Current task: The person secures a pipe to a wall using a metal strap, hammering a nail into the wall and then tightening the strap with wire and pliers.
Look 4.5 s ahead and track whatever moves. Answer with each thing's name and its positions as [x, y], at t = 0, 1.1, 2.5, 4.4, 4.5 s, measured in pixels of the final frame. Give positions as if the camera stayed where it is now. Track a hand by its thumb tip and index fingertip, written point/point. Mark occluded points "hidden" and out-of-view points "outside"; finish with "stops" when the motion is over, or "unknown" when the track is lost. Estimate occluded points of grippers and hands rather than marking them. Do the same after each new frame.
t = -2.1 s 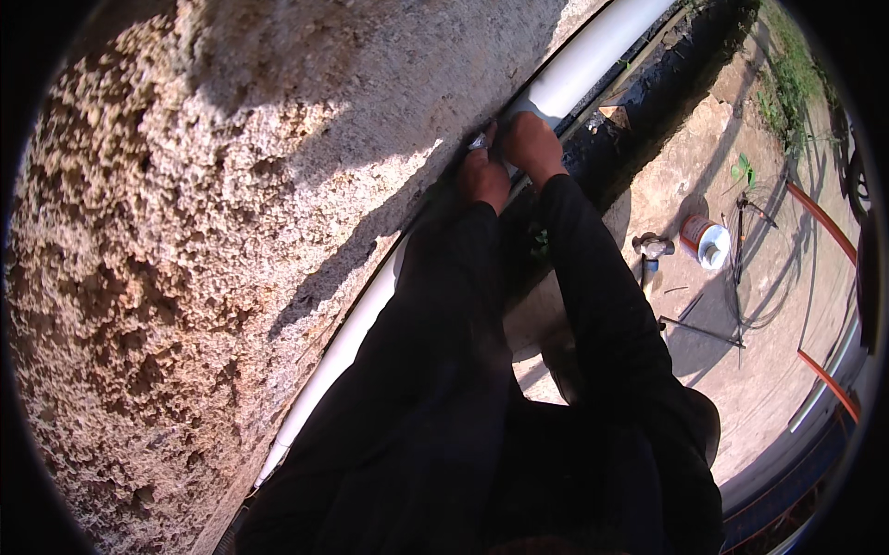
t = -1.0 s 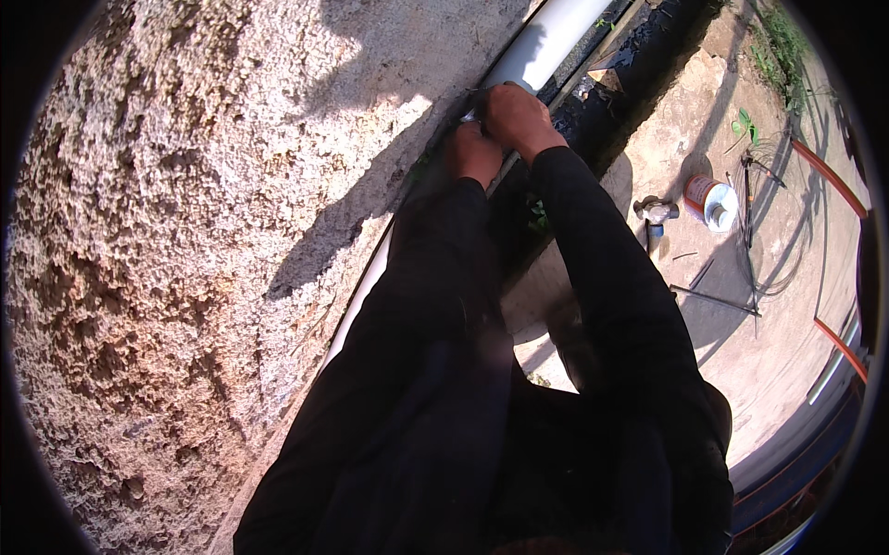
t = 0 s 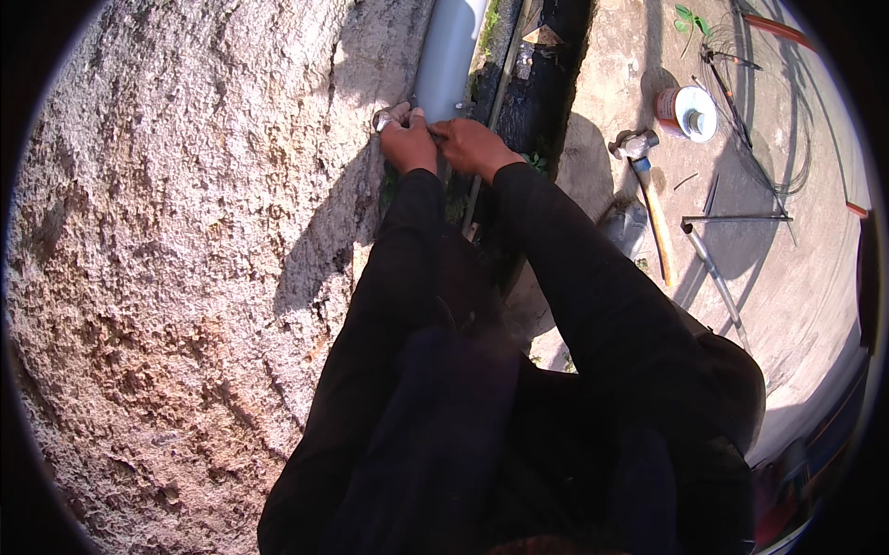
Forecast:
left hand: [417, 110]/[405, 103] [422, 116]/[419, 109] [405, 119]/[412, 109] [417, 147]/[429, 138] [416, 150]/[426, 139]
right hand: [442, 142]/[432, 132] [422, 112]/[425, 102] [433, 100]/[432, 95] [428, 107]/[419, 106] [428, 106]/[418, 106]

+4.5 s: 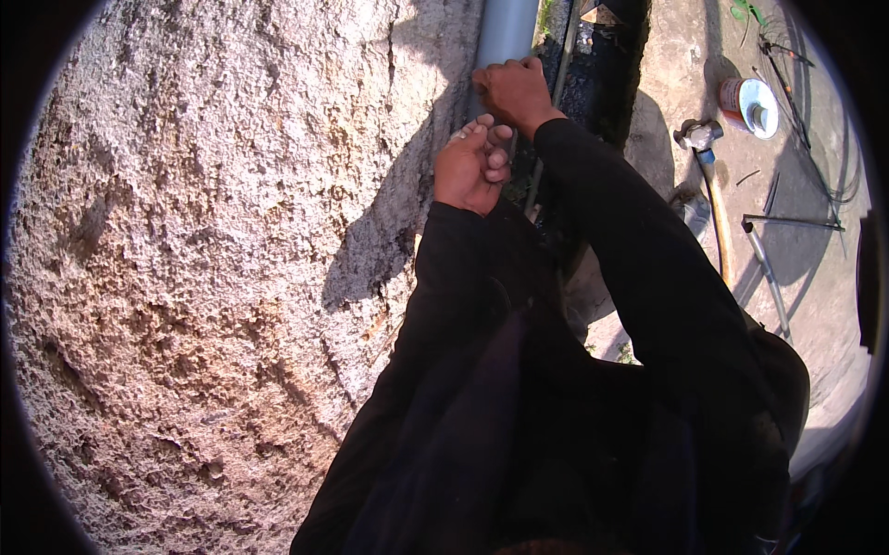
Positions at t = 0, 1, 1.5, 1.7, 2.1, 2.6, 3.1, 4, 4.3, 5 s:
thin metal tie wire: [482, 111] [469, 106] [469, 113] [469, 116] [478, 115] [474, 111] [480, 113] [493, 106] [496, 107] [516, 109]
left hand: [482, 130]/[491, 120] [455, 136]/[458, 131] [500, 138]/[493, 121] [489, 134]/[482, 120] [481, 138]/[482, 123] [500, 134]/[497, 126] [469, 126]/[476, 120] [496, 110]/[494, 115] [504, 112]/[500, 115] [511, 108]/[506, 117]
right hand: [491, 86]/[480, 85] [488, 87]/[479, 80] [485, 105]/[482, 101] [478, 101]/[475, 94] [482, 107]/[472, 101] [464, 97]/[465, 92] [499, 113]/[481, 102] [507, 118]/[503, 119] [516, 131]/[521, 117] [524, 150]/[532, 155]

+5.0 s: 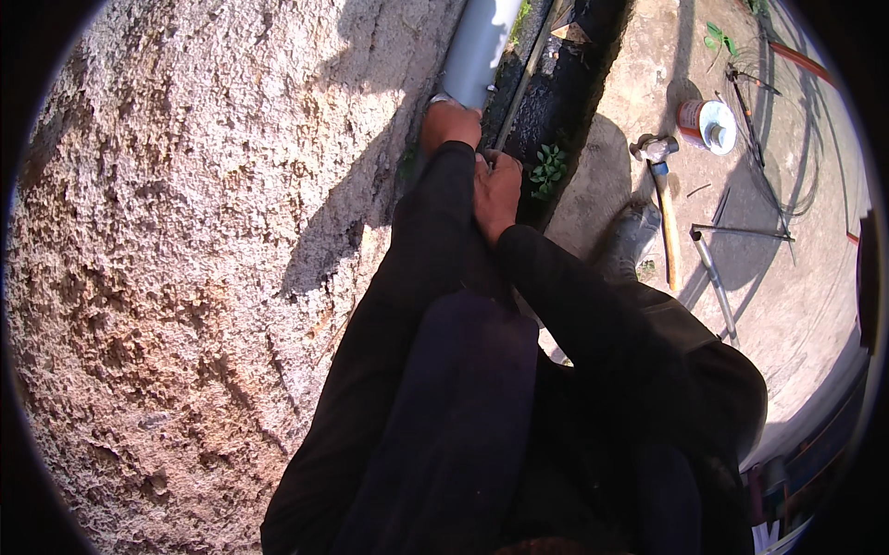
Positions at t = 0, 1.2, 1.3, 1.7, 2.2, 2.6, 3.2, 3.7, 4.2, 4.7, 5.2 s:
thin metal tie wire: [475, 111] [484, 86] [484, 88] [486, 89] [483, 85] [483, 87] [495, 88] [492, 89] [502, 85] [485, 89] [514, 83]
left hand: [470, 110]/[463, 119] [469, 90]/[467, 86] [466, 89]/[465, 85] [467, 85]/[465, 84] [470, 85]/[467, 83] [474, 84]/[470, 83] [487, 103]/[480, 81] [482, 87]/[466, 50] [488, 88]/[489, 68] [477, 92]/[478, 82] [491, 96]/[492, 86]
right hand: [479, 151]/[486, 157] [517, 91]/[519, 94] [515, 88]/[518, 90] [519, 88]/[527, 91] [501, 98]/[504, 90] [509, 102]/[507, 97] [508, 93]/[513, 97] [513, 95]/[516, 102] [525, 85]/[526, 85] [502, 98]/[503, 102] [537, 94]/[540, 94]

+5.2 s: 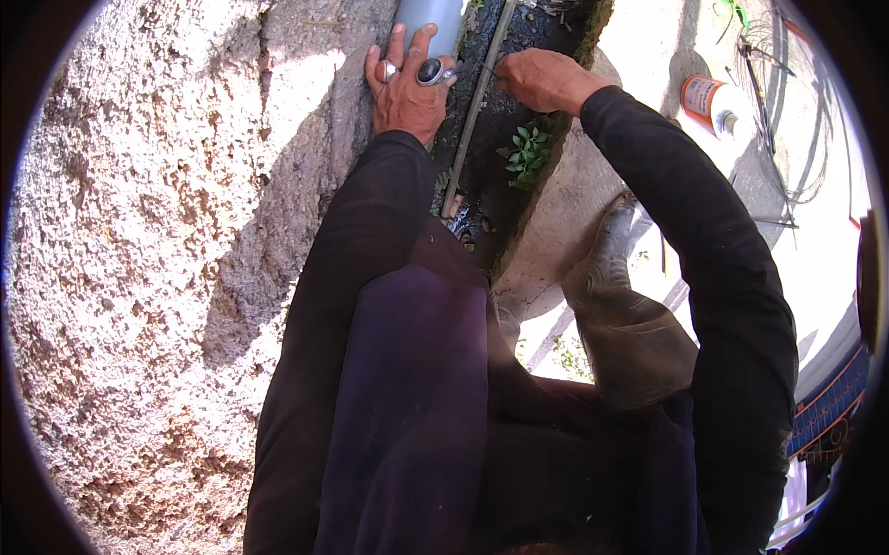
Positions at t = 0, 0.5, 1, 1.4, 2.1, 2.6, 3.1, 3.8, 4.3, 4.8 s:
wooden-handled hammer with blue band: [654, 173] [654, 173] [637, 155] [538, 118] [575, 116] [622, 159] [631, 170] stops
metal pincer pliers: [756, 83] [756, 83] [756, 83] [756, 83] [756, 83] [756, 83] [756, 83] [756, 83] [740, 66] [767, 77]
thin metal tie wire: [461, 68] [423, 76] stops
left hand: [438, 81]/[437, 69] [437, 81]/[411, 31] [424, 126]/[412, 68] [424, 124]/[410, 67] [420, 131]/[407, 74] [408, 132]/[383, 77] [408, 129]/[388, 72] [404, 133]/[383, 78] [409, 137]/[386, 82] [413, 136]/[392, 79]
right hand: [493, 72]/[498, 70] [671, 224]/[679, 189] [646, 193]/[648, 172] [562, 151]/[566, 126] [598, 152]/[601, 135] [648, 201]/[654, 185] [699, 220]/[704, 214] [733, 91]/[754, 89] [760, 97]/[750, 82] [765, 96]/[767, 96]

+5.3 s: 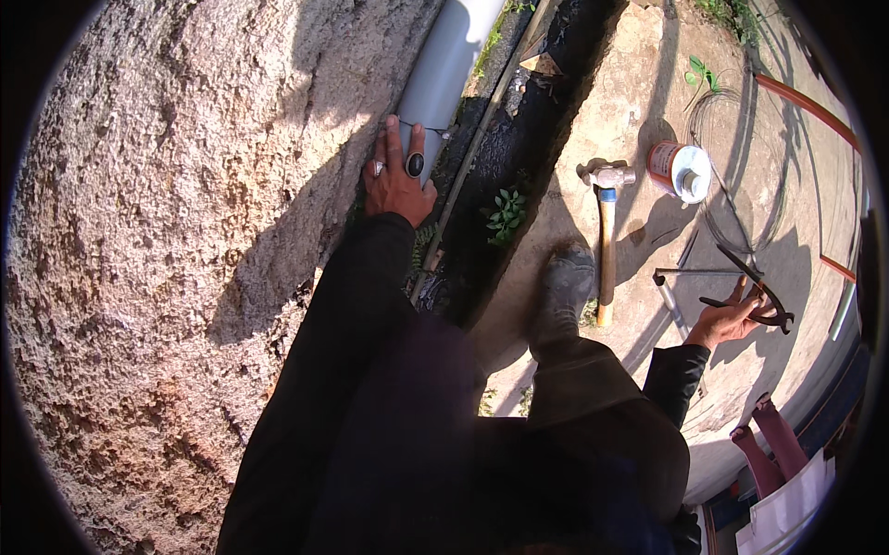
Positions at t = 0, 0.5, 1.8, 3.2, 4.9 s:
metal pincer pliers: [757, 300] [551, 147] [494, 141] [494, 154] [478, 187]
right hand: [758, 293]/[773, 295] [580, 164]/[571, 134] [515, 142]/[513, 116] [509, 167]/[516, 149] [472, 213]/[484, 200]

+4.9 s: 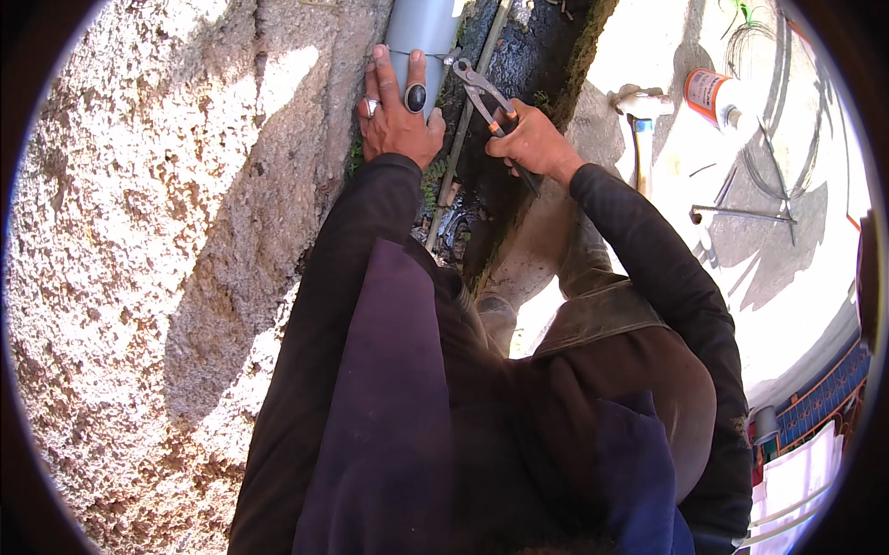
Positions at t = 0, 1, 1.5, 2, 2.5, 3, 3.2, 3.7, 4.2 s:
metal pincer pliers: [493, 114] [496, 119] [566, 117] [568, 131] [563, 126] [589, 120] [551, 145] [472, 136] [449, 130]
thin metal tie wire: [444, 58] [438, 55] [438, 55] [438, 55] [433, 55] stops
left hand: [433, 110]/[421, 53] [438, 109]/[410, 57] [420, 87]/[420, 90] [361, 12]/[358, 5] [413, 26]/[387, 13] [409, 51]/[368, 47] [410, 50]/[372, 42] [411, 50]/[387, 50] [415, 52]/[389, 49]
right hand: [488, 143]/[501, 128] [476, 131]/[478, 122] [549, 131]/[544, 108] [547, 138]/[542, 118] [547, 134]/[543, 116] [578, 137]/[580, 131] [545, 136]/[540, 143] [470, 125]/[458, 130] [453, 117]/[443, 128]

